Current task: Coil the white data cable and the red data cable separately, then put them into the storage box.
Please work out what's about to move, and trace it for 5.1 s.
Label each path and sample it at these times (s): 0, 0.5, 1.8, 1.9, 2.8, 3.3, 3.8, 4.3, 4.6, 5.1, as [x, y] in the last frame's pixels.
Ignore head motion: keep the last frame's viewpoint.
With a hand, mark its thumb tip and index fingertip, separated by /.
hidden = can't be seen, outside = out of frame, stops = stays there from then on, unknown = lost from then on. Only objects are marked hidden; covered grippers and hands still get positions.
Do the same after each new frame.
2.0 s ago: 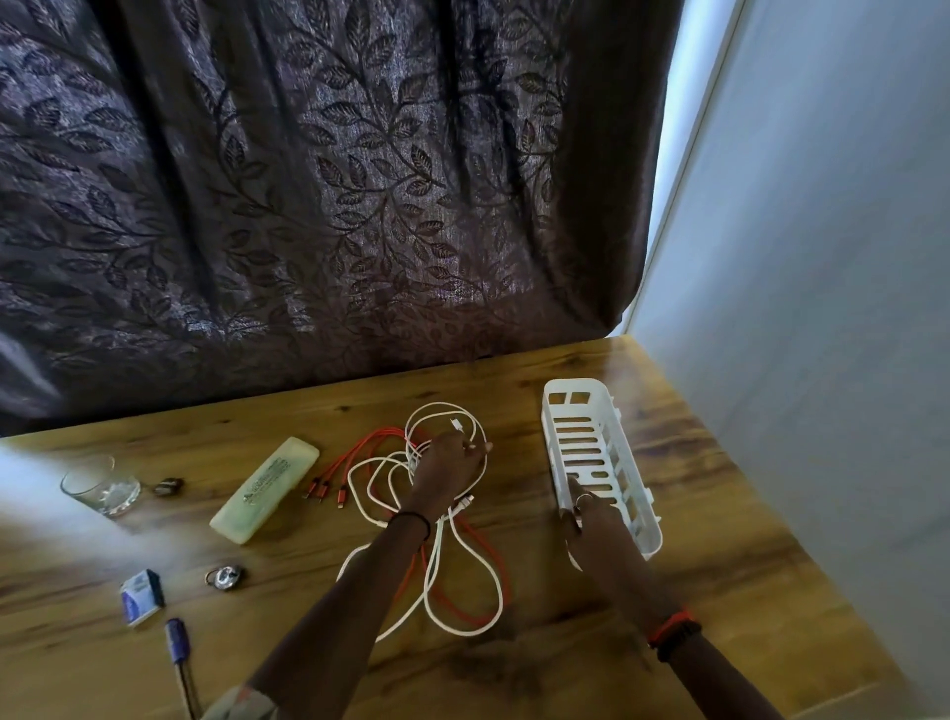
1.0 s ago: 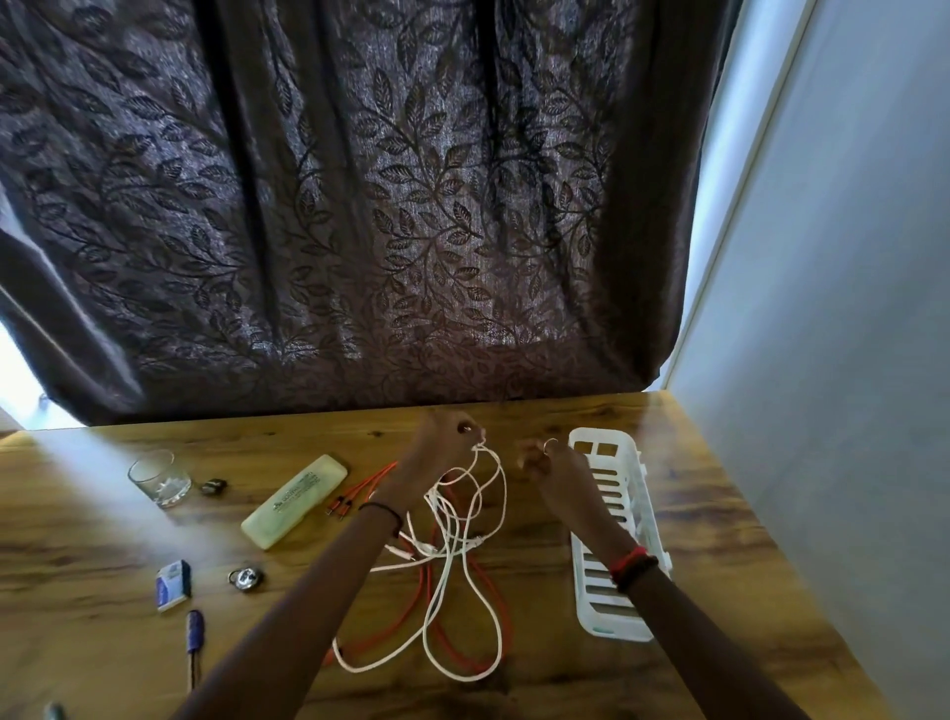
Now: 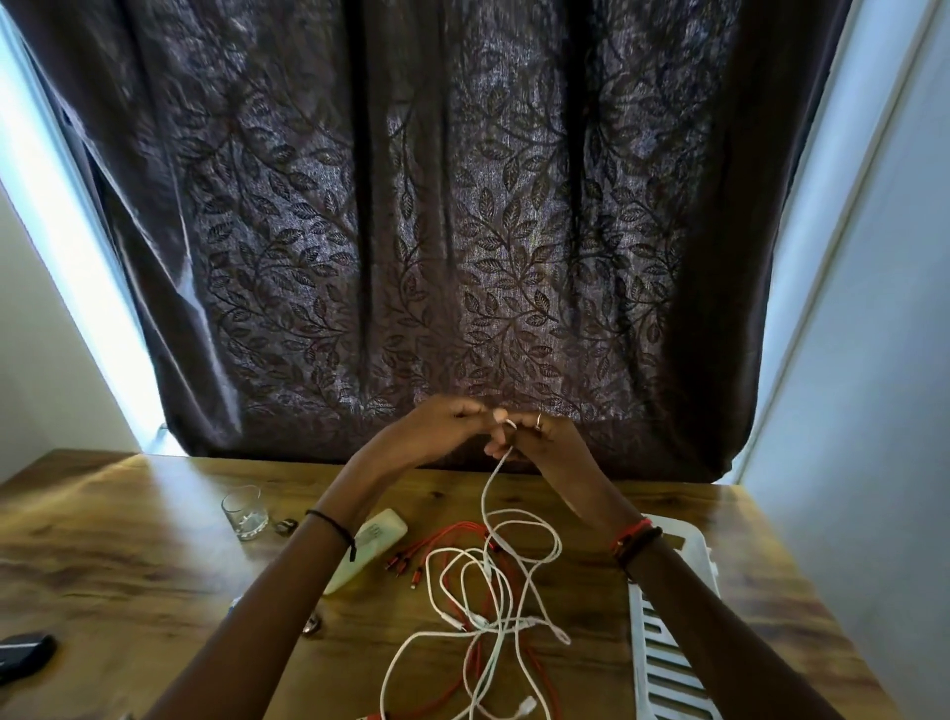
white data cable: [500, 482] [503, 441] [488, 425] [478, 416] [465, 368] [522, 412] [534, 385] [488, 367] [495, 335] [506, 392]
left hand: [500, 404]/[506, 434] [447, 372]/[470, 363] [462, 406]/[498, 422] [456, 398]/[492, 408] [481, 370]/[495, 356] [514, 410]/[518, 440] [510, 368]/[548, 353] [486, 324]/[489, 311] [513, 335]/[531, 327] [524, 407]/[512, 434]
right hand: [501, 429]/[489, 430] [489, 445]/[502, 442] [511, 388]/[495, 388] [503, 387]/[487, 390] [476, 442]/[476, 444] [551, 399]/[539, 394] [552, 383]/[537, 376] [501, 454]/[491, 428] [506, 458]/[493, 437] [569, 414]/[548, 400]

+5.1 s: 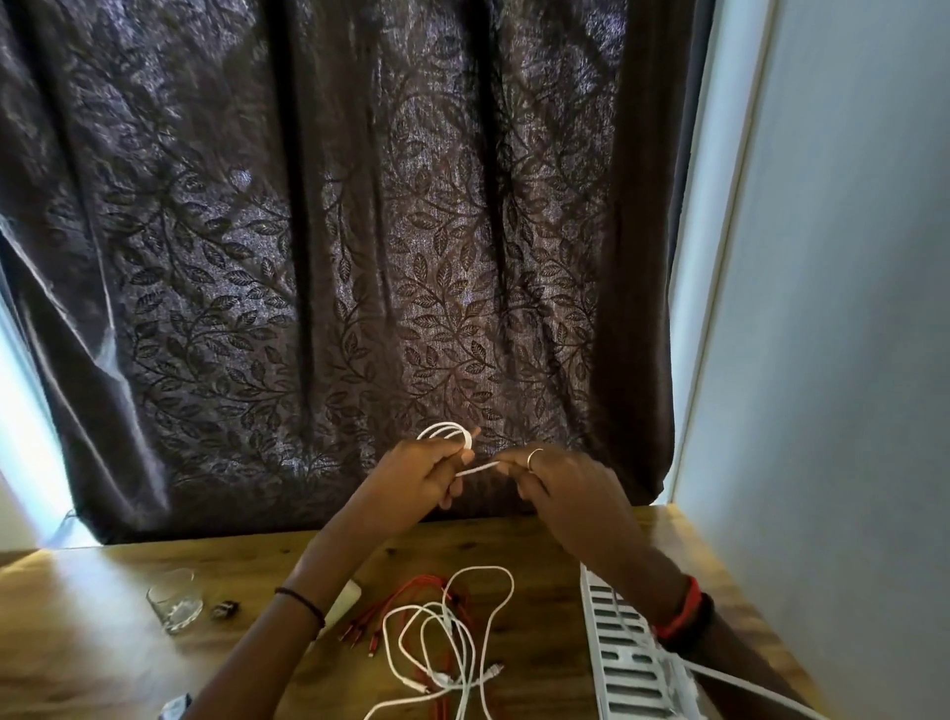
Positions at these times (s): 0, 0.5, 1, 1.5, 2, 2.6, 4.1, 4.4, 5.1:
white data cable: [451, 441] [470, 485] [454, 469] [431, 475] [444, 480] [478, 506] [486, 546] [498, 555] [513, 546]
left hand: [470, 453]/[460, 480] [466, 469]/[486, 490] [441, 461]/[466, 429] [448, 476]/[457, 470] [467, 486]/[474, 472] [477, 504]/[488, 524] [451, 545]/[477, 543] [486, 541]/[503, 547] [498, 526]/[514, 512]
right hand: [509, 455]/[490, 445] [501, 469]/[481, 449] [484, 509]/[468, 478] [445, 545]/[434, 536] [486, 523]/[478, 523] [509, 550]/[501, 525] [502, 531]/[481, 515] [504, 546]/[504, 523] [514, 526]/[517, 506]

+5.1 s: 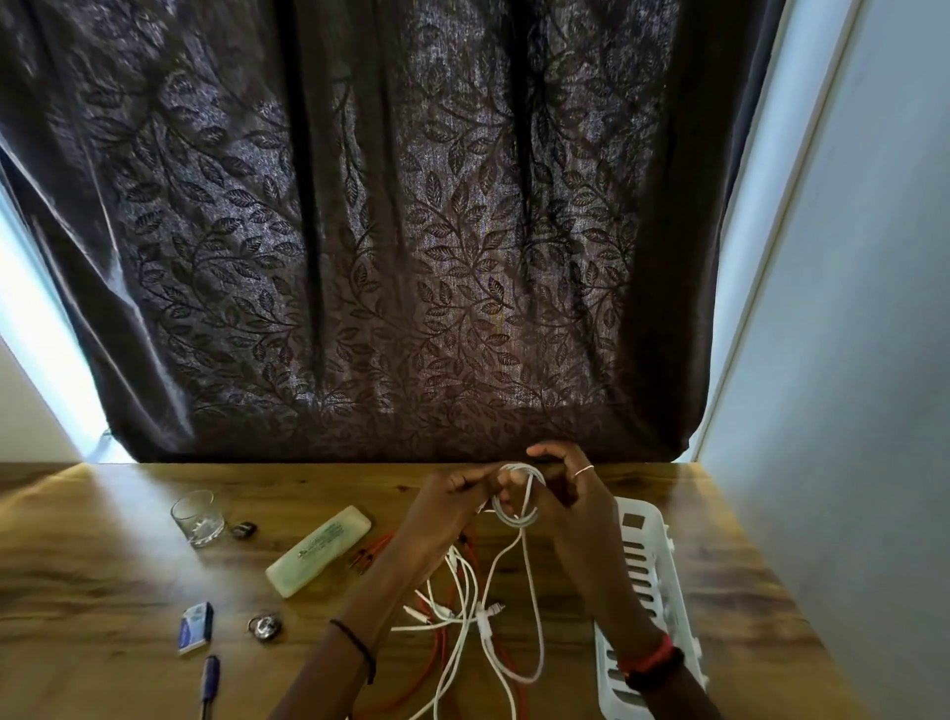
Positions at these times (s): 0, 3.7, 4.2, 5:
white data cable: [517, 497] [484, 516] [470, 513] [486, 515]
left hand: [503, 475]/[521, 463] [459, 503]/[474, 497] [444, 502]/[452, 495] [484, 532]/[497, 527]
right hand: [519, 477]/[524, 456] [481, 520]/[488, 463] [501, 532]/[514, 527] [516, 505]/[517, 510]

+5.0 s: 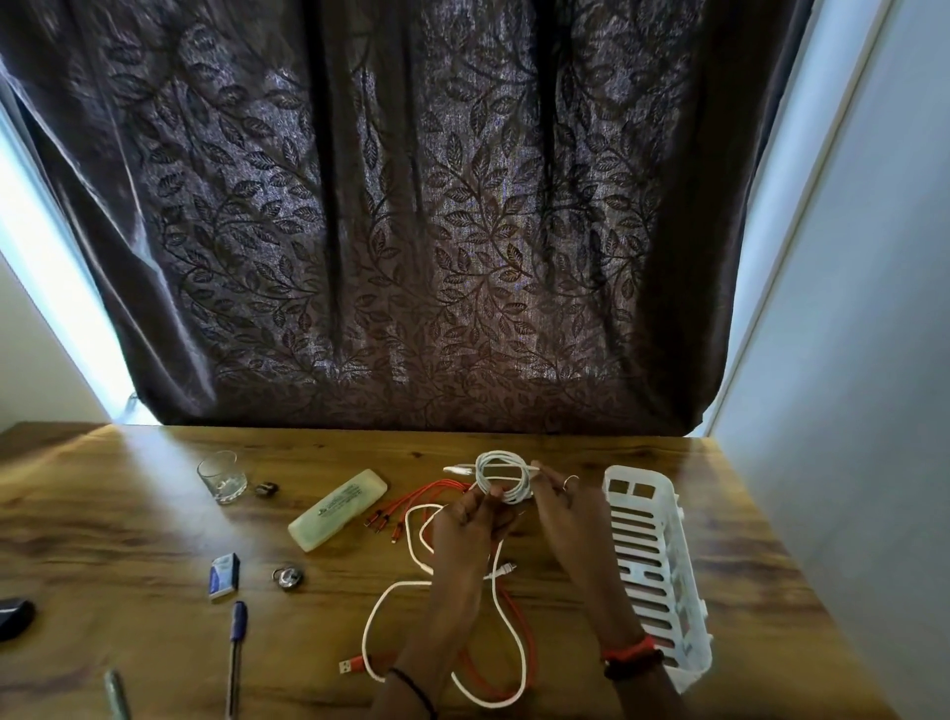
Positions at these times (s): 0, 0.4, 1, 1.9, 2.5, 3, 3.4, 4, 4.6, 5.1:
white data cable: [502, 477] [508, 481] [501, 495] [501, 483] [478, 472] [504, 472] [475, 472] [479, 499] [501, 535] [503, 503]
left hand: [499, 492]/[512, 488] [499, 499]/[517, 497] [493, 522]/[510, 501] [498, 509]/[505, 500] [470, 483]/[479, 486] [494, 479]/[503, 487] [467, 490]/[479, 489] [496, 515]/[497, 504] [491, 511]/[510, 501] [493, 478]/[495, 462]
right hand: [531, 467]/[531, 473] [524, 479]/[533, 469] [513, 498]/[524, 491] [504, 497]/[506, 474] [521, 479]/[515, 465] [504, 487]/[502, 478] [518, 489]/[488, 503] [516, 500]/[516, 493] [525, 499]/[514, 492] [527, 482]/[524, 465]

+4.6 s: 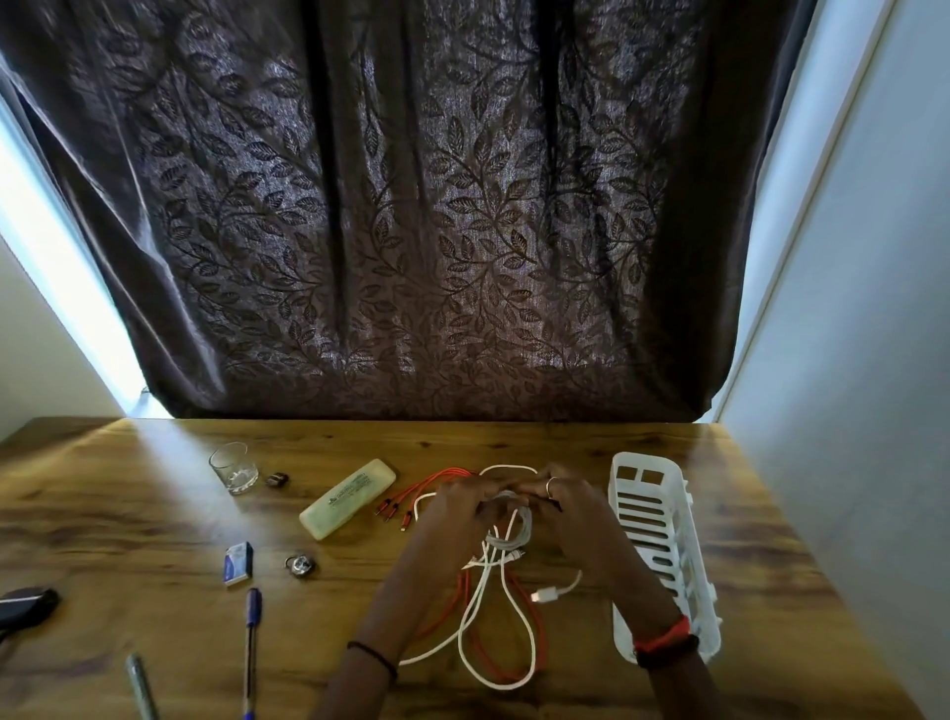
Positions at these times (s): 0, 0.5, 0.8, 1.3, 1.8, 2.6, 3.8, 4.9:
white data cable: [509, 521] [513, 489] [498, 469] [486, 477] [483, 485] [493, 509] [494, 500] [490, 472]
left hand: [499, 498]/[517, 488] [500, 465]/[502, 449] [484, 457]/[497, 445] [483, 468]/[499, 454] [479, 474]/[491, 458] [492, 500]/[502, 482] [476, 490]/[487, 478] [486, 487]/[495, 472]
right hand: [533, 485]/[521, 479] [534, 468]/[531, 452] [511, 467]/[514, 446] [491, 475]/[504, 442] [492, 473]/[498, 461] [530, 497]/[514, 469] [498, 498]/[497, 494] [496, 498]/[509, 452]

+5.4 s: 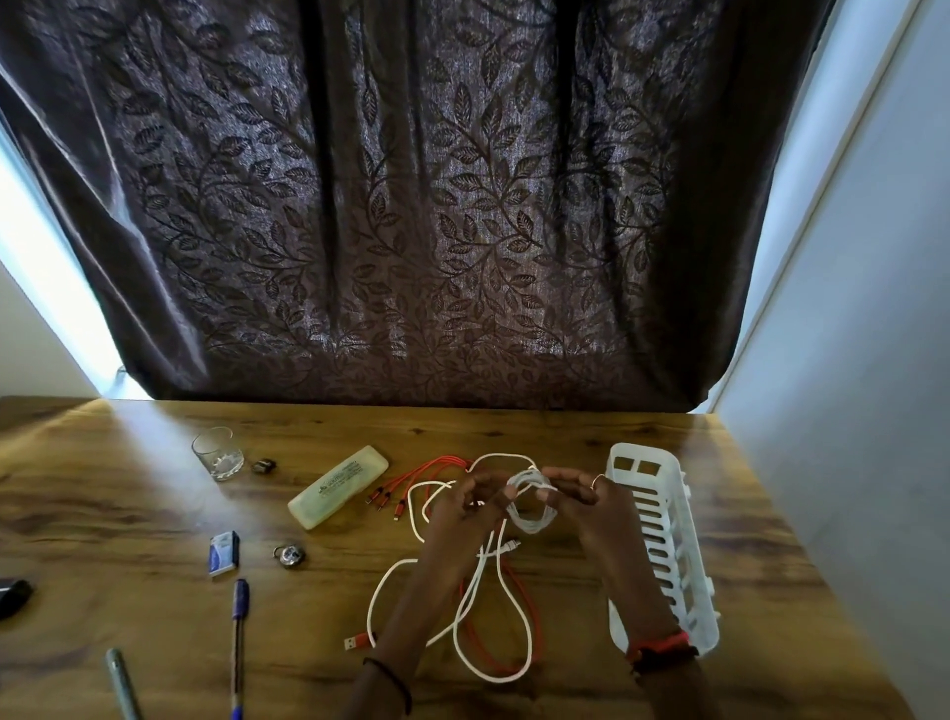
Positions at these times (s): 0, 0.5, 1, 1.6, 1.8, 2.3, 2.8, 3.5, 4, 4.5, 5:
white data cable: [530, 499] [604, 514] [648, 487] [634, 487] [604, 474] stops
white data cable: [477, 564] [477, 564] [477, 564] [477, 564] [477, 564] [477, 564] [477, 564] [455, 563] [441, 552] [389, 509] [355, 523]
white slotted plastic storage box: [662, 545] [662, 545] [662, 545] [662, 545] [654, 548] [626, 524] stops
left hand: [513, 494]/[514, 482] [588, 519]/[585, 510] [633, 518]/[614, 499] [621, 517]/[601, 501] [615, 518]/[600, 501] [596, 499]/[582, 488] [520, 537]/[520, 533] [509, 531]/[500, 515] [446, 431]/[442, 427] [362, 406]/[382, 398] [370, 375]/[406, 363]
right hand: [539, 490]/[542, 469] [618, 507]/[613, 490] [669, 473]/[660, 468] [657, 459]/[647, 458] [672, 487]/[673, 470] [650, 508]/[643, 509] [629, 503]/[625, 469] [535, 536]/[525, 515] [440, 514]/[439, 501] [426, 405]/[419, 394] [408, 400]/[411, 378]

